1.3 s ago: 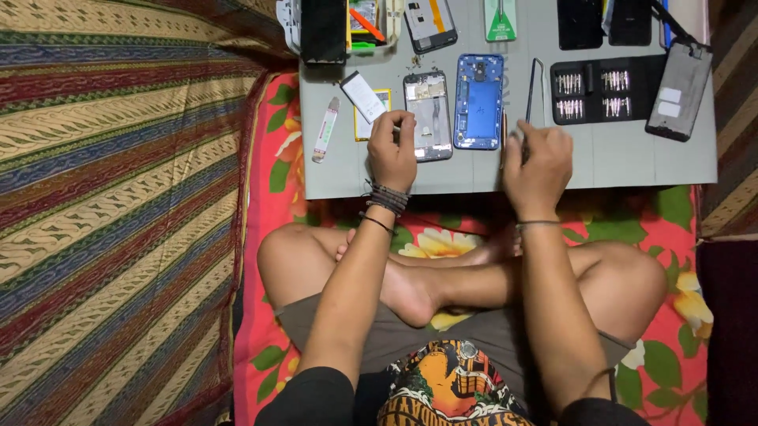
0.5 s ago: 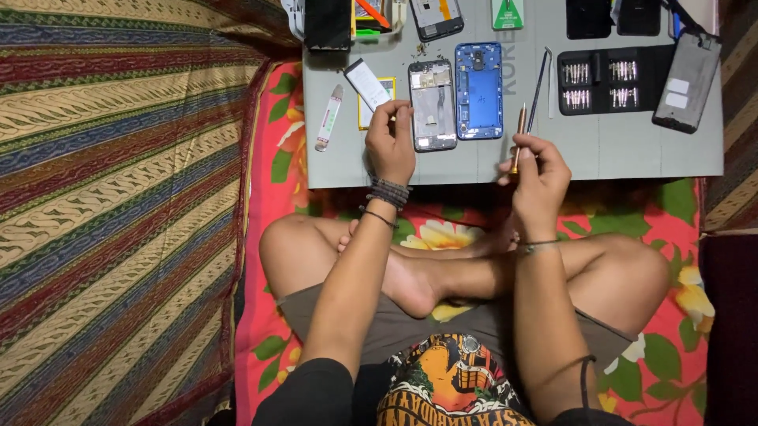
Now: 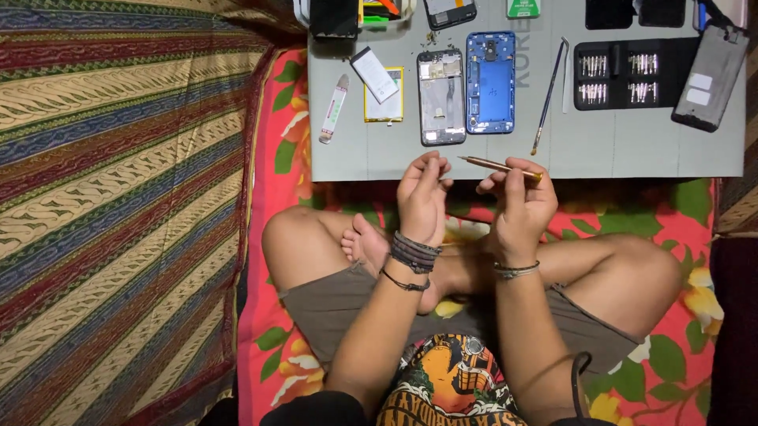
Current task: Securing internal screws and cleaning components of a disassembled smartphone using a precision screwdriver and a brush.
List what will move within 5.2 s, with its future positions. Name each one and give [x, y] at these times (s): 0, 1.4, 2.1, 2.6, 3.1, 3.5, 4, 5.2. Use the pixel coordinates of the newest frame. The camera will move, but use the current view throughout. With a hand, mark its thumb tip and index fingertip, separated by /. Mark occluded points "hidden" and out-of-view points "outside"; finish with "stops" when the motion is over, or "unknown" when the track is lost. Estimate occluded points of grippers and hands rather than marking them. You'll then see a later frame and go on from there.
copper precision screwdriver with gold cap: [502, 168] [518, 188] [517, 193] [529, 191] [527, 192] [523, 194] [528, 202] [524, 201]
left hand: [434, 159]/[436, 154] [448, 167]/[459, 158] [460, 167]/[469, 159] [471, 176]/[484, 163] [466, 171]/[482, 164] [463, 173]/[483, 162] stops
right hand: [516, 167]/[511, 162] [549, 198]/[537, 188] [539, 207]/[531, 198] [560, 200]/[547, 190] [558, 199]/[545, 189] [560, 204]/[547, 196] [557, 214]/[545, 203] [552, 210]/[540, 202]

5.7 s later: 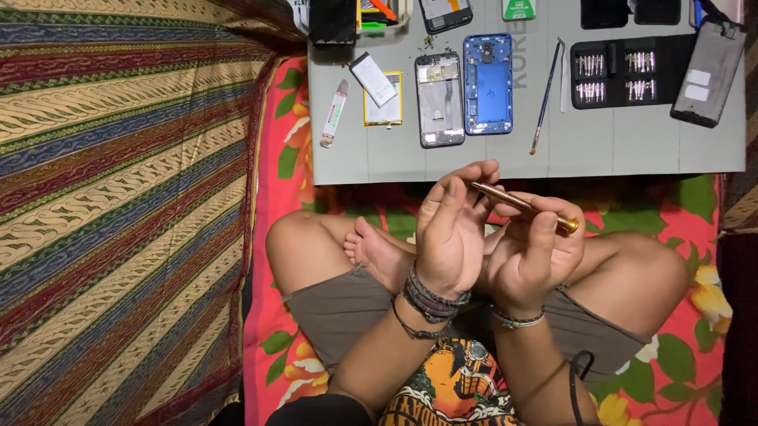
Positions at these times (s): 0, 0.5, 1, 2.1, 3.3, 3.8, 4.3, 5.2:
copper precision screwdriver with gold cap: [521, 204] [522, 205] [525, 200] [531, 183] [484, 134] [484, 135] [480, 135] [468, 123]
left hand: [453, 181]/[474, 173] [457, 183]/[480, 174] [456, 178]/[476, 171] [420, 168]/[429, 144] [445, 153]/[434, 128] stops
right hand: [553, 216]/[539, 208] [555, 215]/[541, 207] [526, 199]/[527, 192] [531, 179]/[527, 171] [475, 129]/[473, 130] [473, 130]/[471, 131] [468, 129]/[468, 130] [456, 127]/[462, 123]

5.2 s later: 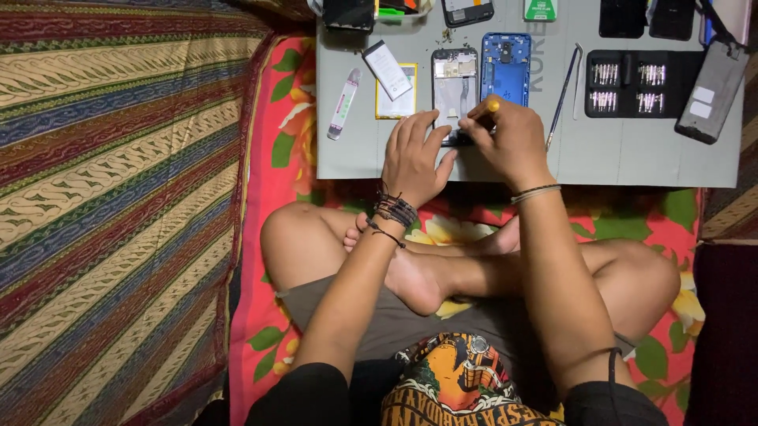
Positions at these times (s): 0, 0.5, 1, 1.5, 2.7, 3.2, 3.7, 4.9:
copper precision screwdriver with gold cap: [481, 120] [477, 115] [475, 119] [472, 117] [470, 124] [470, 126] [470, 120] [465, 120]
left hand: [456, 148]/[448, 128] [455, 134]/[453, 125] [456, 131]/[456, 130] [460, 130]/[459, 126] [458, 132]/[458, 130] [456, 131]/[461, 130] stops
right hand: [468, 123]/[475, 119] [457, 108]/[480, 121] [464, 115]/[467, 117] [463, 115]/[465, 114] [468, 120]/[467, 118] [463, 117]/[473, 124] stops

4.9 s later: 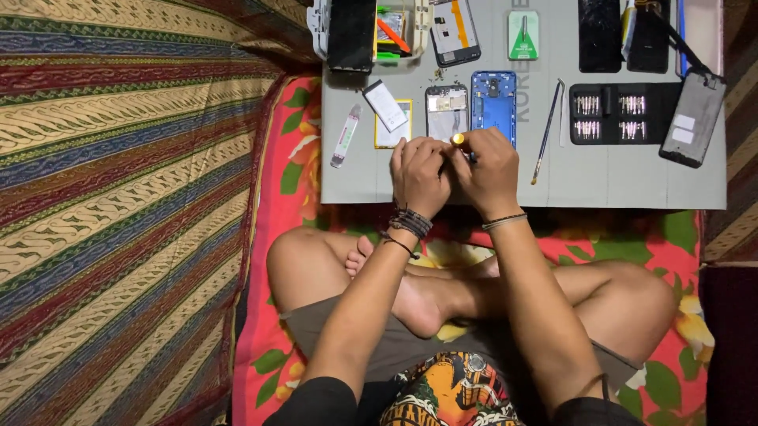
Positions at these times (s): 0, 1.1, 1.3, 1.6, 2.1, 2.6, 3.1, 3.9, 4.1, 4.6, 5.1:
copper precision screwdriver with gold cap: [456, 148] [460, 149] [458, 148] [458, 148] [458, 149] [459, 149] [463, 146] [464, 150] [461, 149] [541, 141] [569, 170]
left hand: [444, 157]/[449, 158] [449, 160]/[451, 159] [447, 160]/[451, 158] [447, 161]/[451, 158] [447, 161]/[450, 157] [447, 162]/[451, 160] [446, 163]/[451, 160] [446, 162]/[449, 160] [446, 164]/[451, 160] [439, 152]/[446, 140] [438, 171]/[448, 159]
right hand: [453, 144]/[456, 144] [457, 144]/[457, 144] [455, 146]/[457, 141] [457, 145]/[457, 146] [458, 153]/[458, 148] [459, 149]/[461, 149] [457, 146]/[460, 148] [454, 147]/[457, 150] [453, 146]/[454, 149] [556, 131]/[549, 137] [590, 169]/[580, 164]

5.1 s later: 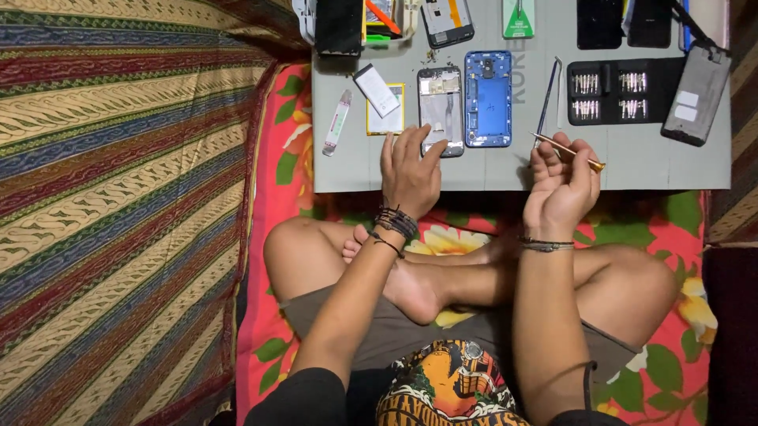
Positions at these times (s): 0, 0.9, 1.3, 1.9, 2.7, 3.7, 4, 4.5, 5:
copper precision screwdriver with gold cap: [568, 151] [548, 142] [538, 147] [512, 159] [509, 161] [508, 161] [512, 167] [511, 180] [493, 190]
left hand: [434, 156]/[444, 143] [437, 155]/[437, 139] [440, 160]/[439, 147] [442, 166]/[442, 147] [442, 169]/[441, 147] [440, 194]/[412, 160] [443, 191]/[417, 158] [458, 176]/[457, 168] [457, 166]/[463, 165]
right hand: [590, 151]/[580, 145] [551, 148]/[551, 136] [540, 153]/[545, 145] [514, 162]/[513, 153] [510, 166]/[511, 155] [510, 169]/[511, 157] [516, 173]/[515, 160] [524, 191]/[521, 179] [505, 200]/[500, 187]

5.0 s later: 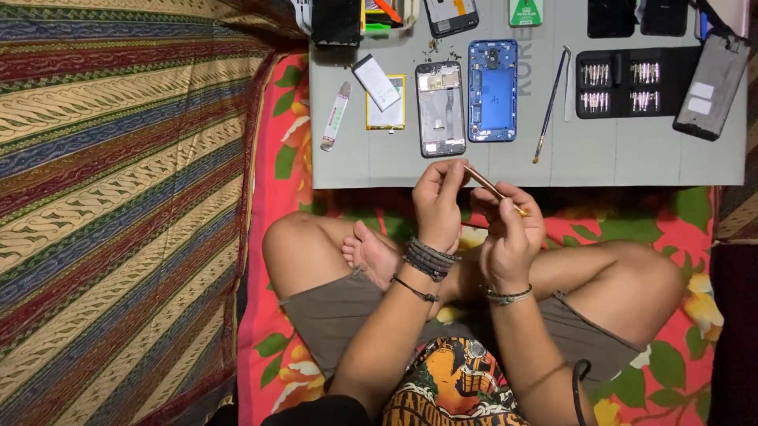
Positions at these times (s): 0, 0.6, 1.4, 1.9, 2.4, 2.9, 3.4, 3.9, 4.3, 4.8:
copper precision screwdriver with gold cap: [495, 191] [494, 180] [476, 172] [459, 158] [459, 138] [461, 130] [457, 136] stops
thin dark blue brush: [551, 106] [551, 106] [551, 106] [551, 106] [551, 106] [551, 106] [551, 106] [532, 112] [609, 161] [630, 219]
left hand: [457, 165]/[464, 164] [434, 177]/[434, 180] [420, 179]/[429, 190] [421, 181]/[424, 186] [429, 181]/[431, 186] [418, 180]/[432, 187] [400, 173]/[415, 181] [434, 168]/[435, 171] [448, 164]/[448, 161] [478, 203]/[475, 199]
right hand: [507, 200]/[502, 187] [498, 192]/[500, 176] [475, 182]/[474, 158] [459, 175]/[461, 147] [446, 163]/[457, 132] [439, 156]/[456, 124] [527, 141]/[546, 123] [536, 146]/[551, 123] [546, 153]/[548, 148] [516, 199]/[525, 203]

